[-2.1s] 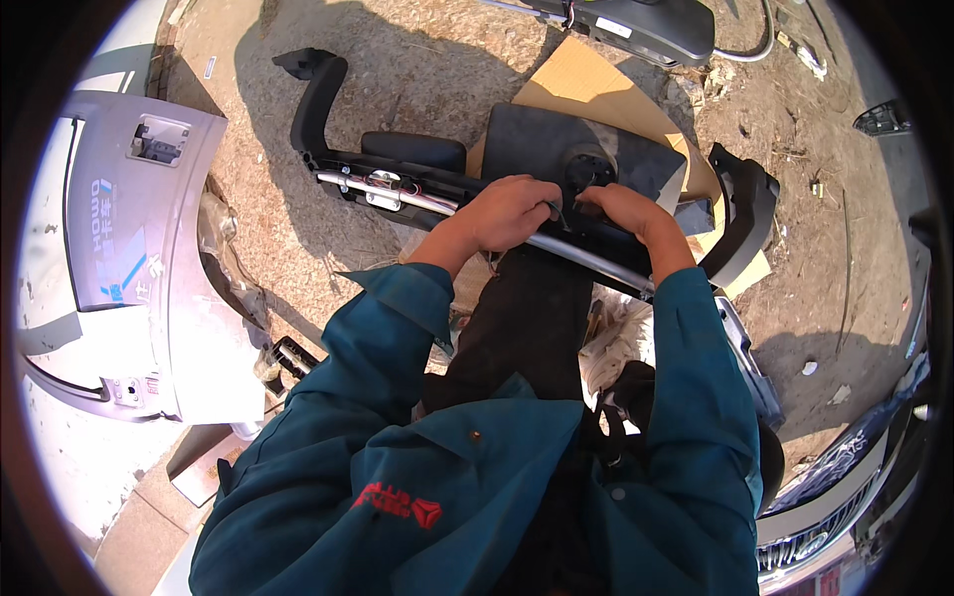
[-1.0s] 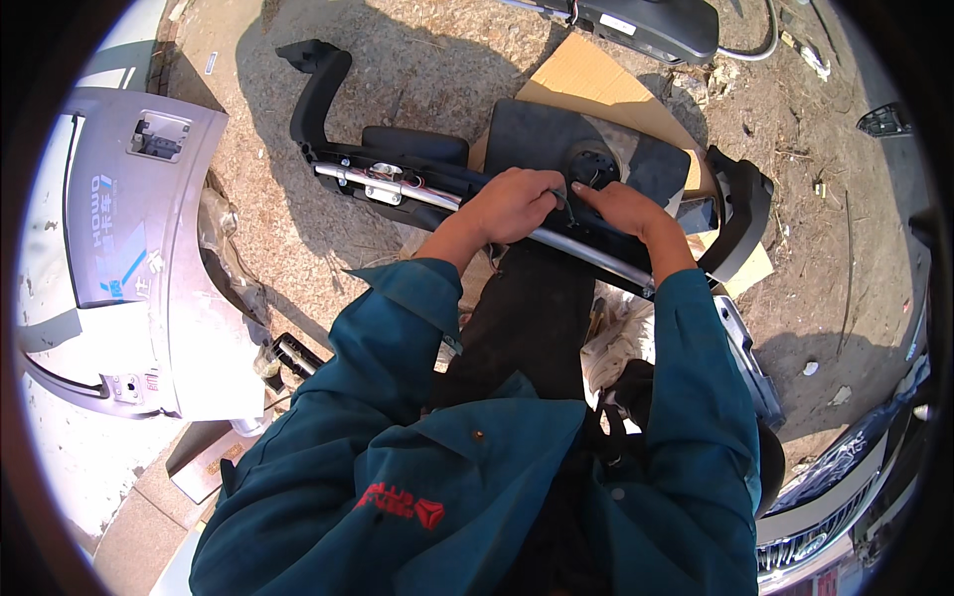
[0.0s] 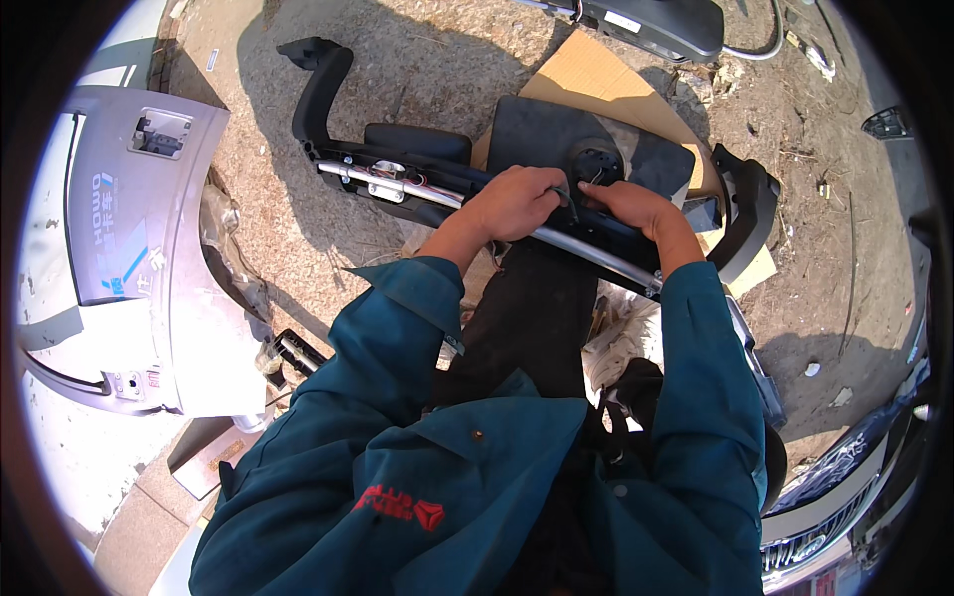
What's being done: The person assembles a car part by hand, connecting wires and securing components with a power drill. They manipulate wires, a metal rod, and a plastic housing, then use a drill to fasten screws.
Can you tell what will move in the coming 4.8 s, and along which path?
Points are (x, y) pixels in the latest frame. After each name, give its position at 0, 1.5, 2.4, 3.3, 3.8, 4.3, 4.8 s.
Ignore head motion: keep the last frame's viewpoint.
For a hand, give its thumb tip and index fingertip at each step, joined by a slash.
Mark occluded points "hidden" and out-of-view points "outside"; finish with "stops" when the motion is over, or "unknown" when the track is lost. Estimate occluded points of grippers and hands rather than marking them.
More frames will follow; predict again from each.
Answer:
black truck mirror assembly with metal rod: (499, 200) (497, 204) (510, 194) (519, 176) (536, 166) (510, 160) (530, 162)
left hand: (551, 194)/(561, 194) (567, 239)/(563, 216) (572, 239)/(558, 225) (570, 208)/(595, 198) (552, 164)/(576, 163) (501, 197)/(508, 114) (486, 178)/(513, 122)
right hand: (577, 185)/(583, 212) (588, 154)/(573, 188) (611, 174)/(611, 187) (751, 184)/(754, 196) (734, 163)/(737, 174) (727, 159)/(735, 170) (721, 167)/(728, 177)

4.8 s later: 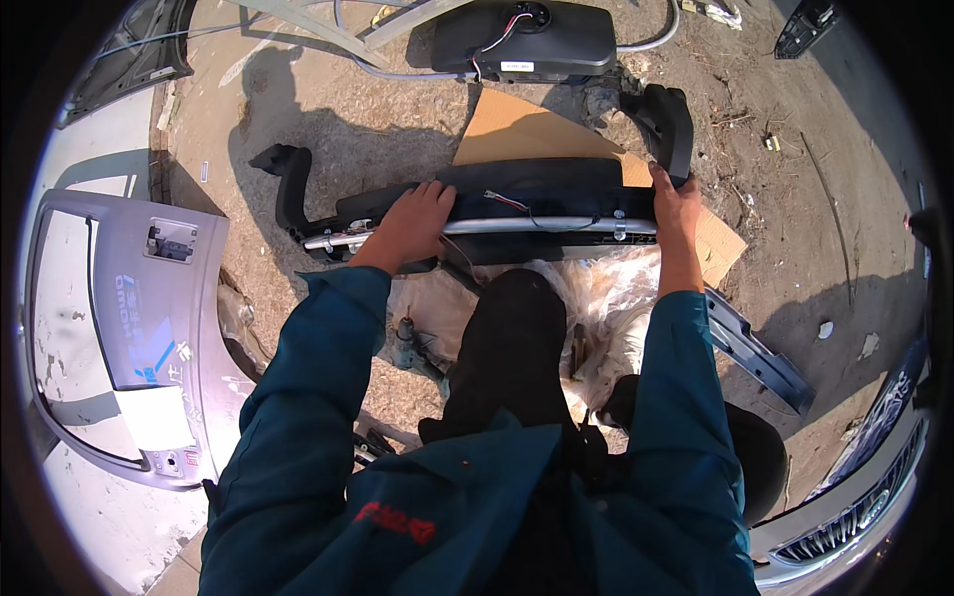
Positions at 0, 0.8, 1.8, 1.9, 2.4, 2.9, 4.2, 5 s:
black truck mirror assembly with metal rod: (470, 221) (461, 217) (474, 216) (464, 220) (442, 208) stops
silver metal clamp bracket: hidden hidden hidden hidden hidden hidden (604, 254) (600, 282)
left hand: (442, 243)/(451, 188) (433, 234)/(444, 185) (474, 240)/(460, 172) (465, 239)/(442, 188) (444, 367)/(433, 366) (450, 327)/(446, 320) (430, 399)/(433, 398) (451, 401)/(448, 395)
right hand: (652, 165)/(668, 172) (647, 162)/(660, 164) (663, 169)/(701, 179) (672, 172)/(698, 182) (709, 137)/(697, 113) (576, 268)/(580, 247) (613, 239)/(610, 241) (623, 280)/(626, 277)

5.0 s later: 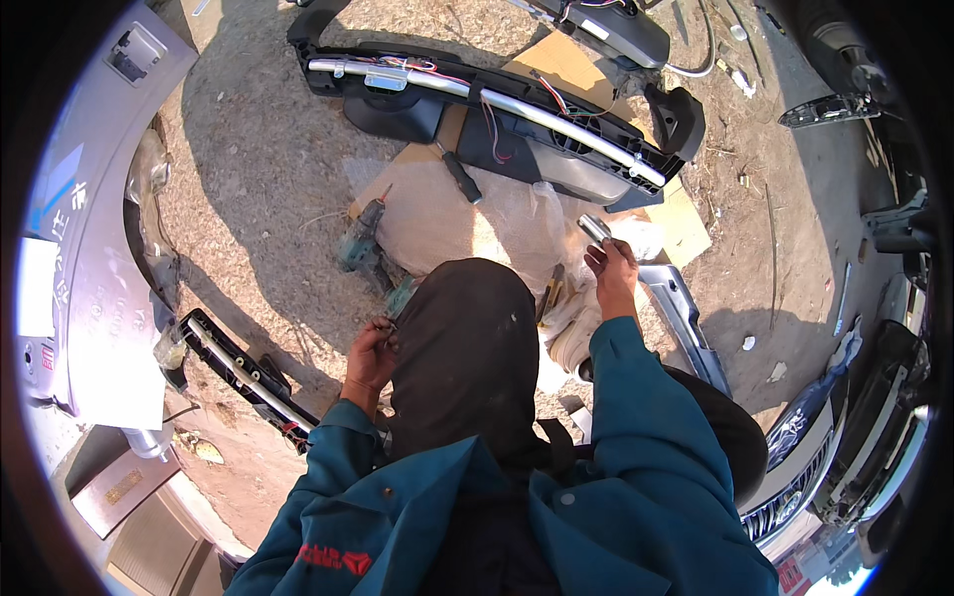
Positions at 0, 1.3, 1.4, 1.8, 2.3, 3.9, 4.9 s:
teal cordless drill: (362, 246) (362, 246) (362, 246) (362, 246) (367, 251) (769, 255) (719, 259)
silver metal clamp bracket: (593, 229) (574, 134) stops
small metal screw: hidden hidden hidden hidden hidden (400, 320) (580, 202)
left hand: (386, 330)/(384, 322) (381, 289)/(380, 274) (379, 293)/(378, 277) (372, 312)/(376, 301) (394, 268)/(395, 272) (390, 317)/(382, 311) (565, 202)/(572, 194)
right hand: (605, 239)/(607, 239) (584, 148)/(593, 150) (592, 151)/(597, 152) (594, 148)/(606, 139) (524, 189)/(522, 184) (726, 286)/(720, 252) (665, 322)/(671, 281)

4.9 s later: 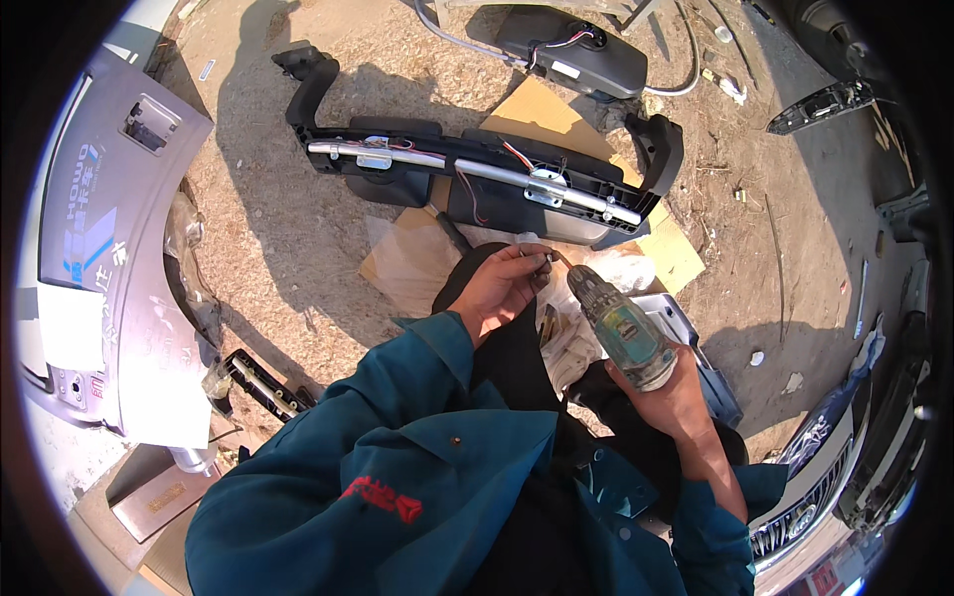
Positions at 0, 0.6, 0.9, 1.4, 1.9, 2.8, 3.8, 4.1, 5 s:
teal cordless drill: (623, 331) (621, 306) (617, 307) (617, 294) (544, 253) (553, 255) (575, 252) (577, 246) (565, 231)
small metal screw: (550, 256) (551, 255) (552, 254) (553, 261) (533, 200) (543, 203) (557, 207) (563, 204) hidden
left hand: (535, 258)/(542, 249) (539, 248)/(546, 244) (538, 247)/(546, 247) (541, 247)/(546, 254) (527, 202)/(550, 209) (539, 208)/(564, 214) (555, 211)/(574, 219) (535, 209)/(530, 196) (542, 208)/(548, 172)
right hand: (609, 370)/(619, 331) (618, 355)/(621, 318) (616, 359)/(619, 322) (613, 345)/(617, 320) (569, 291)/(580, 267) (575, 300)/(588, 278) (591, 295)/(600, 275) (590, 288)/(601, 269) (588, 267)/(598, 252)

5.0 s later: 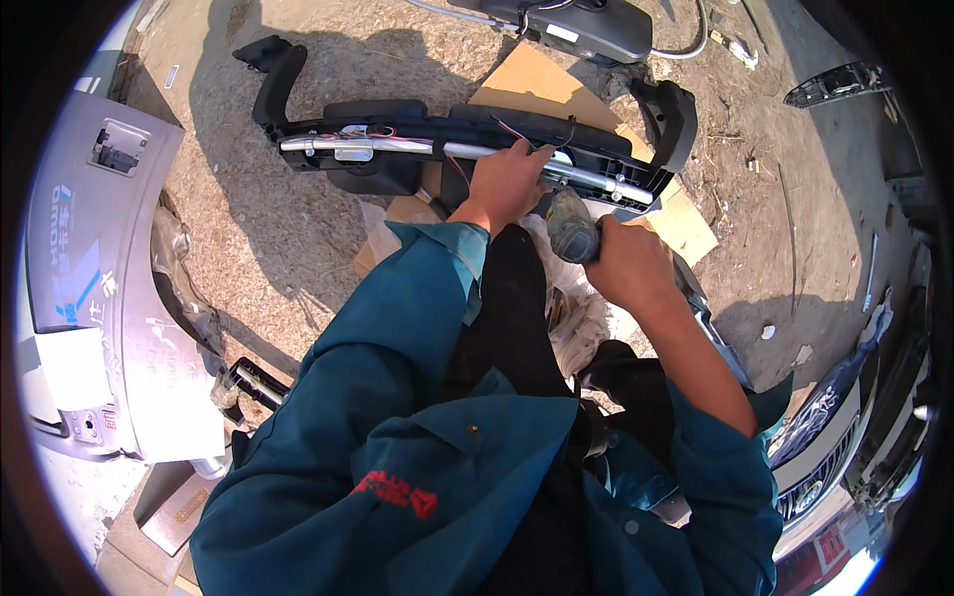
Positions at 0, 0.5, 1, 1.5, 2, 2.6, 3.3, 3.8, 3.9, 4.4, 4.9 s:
teal cordless drill: (572, 228) (572, 229) (570, 228) (572, 231) (565, 234) (575, 229) (570, 228) (562, 228) (563, 232) (579, 235) (568, 272)
left hand: (543, 188)/(549, 149) (544, 189)/(548, 150) (542, 183)/(544, 152) (542, 184)/(545, 151) (543, 182)/(545, 148) (543, 182)/(547, 148) (542, 181)/(546, 146) (541, 181)/(546, 146) (540, 181)/(545, 145) (519, 184)/(522, 162) (516, 186)/(531, 183)
right hand: (598, 258)/(607, 239) (596, 261)/(606, 242) (594, 259)/(602, 240) (595, 262)/(603, 241) (589, 270)/(597, 237) (597, 262)/(602, 239) (597, 256)/(602, 238) (599, 244)/(598, 232) (601, 248)/(599, 234) (606, 268)/(612, 247) (584, 306)/(599, 280)

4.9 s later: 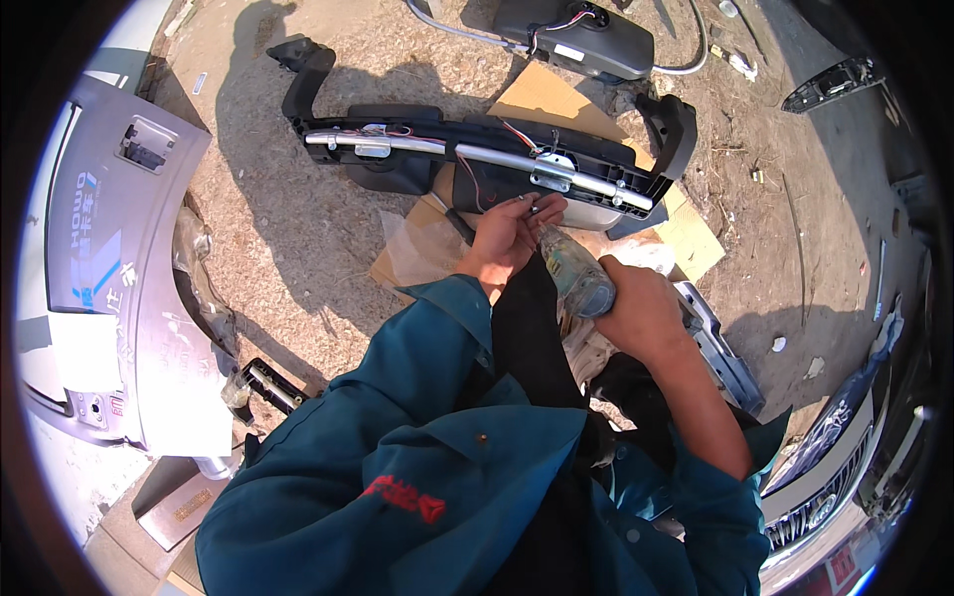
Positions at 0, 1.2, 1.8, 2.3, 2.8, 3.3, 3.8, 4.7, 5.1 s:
teal cordless drill: (575, 274) (594, 226) (576, 226) (577, 238) (577, 238) (582, 225) (579, 225) (580, 220) (573, 218)
small metal screw: (532, 210) (563, 172) (555, 178) (557, 173) (558, 174) (559, 167) (557, 165) stops
left hand: (527, 196)/(542, 194) (554, 170)/(576, 170) (548, 186)/(563, 192) (537, 189)/(519, 123) (536, 190)/(528, 139) stops
right hand: (591, 307)/(605, 282) (608, 256)/(615, 235) (590, 257)/(610, 231) (603, 262)/(619, 231) (613, 253)/(620, 233) (597, 247)/(620, 220) (609, 238)/(619, 220) (607, 236)/(618, 205) (612, 213)/(613, 209)

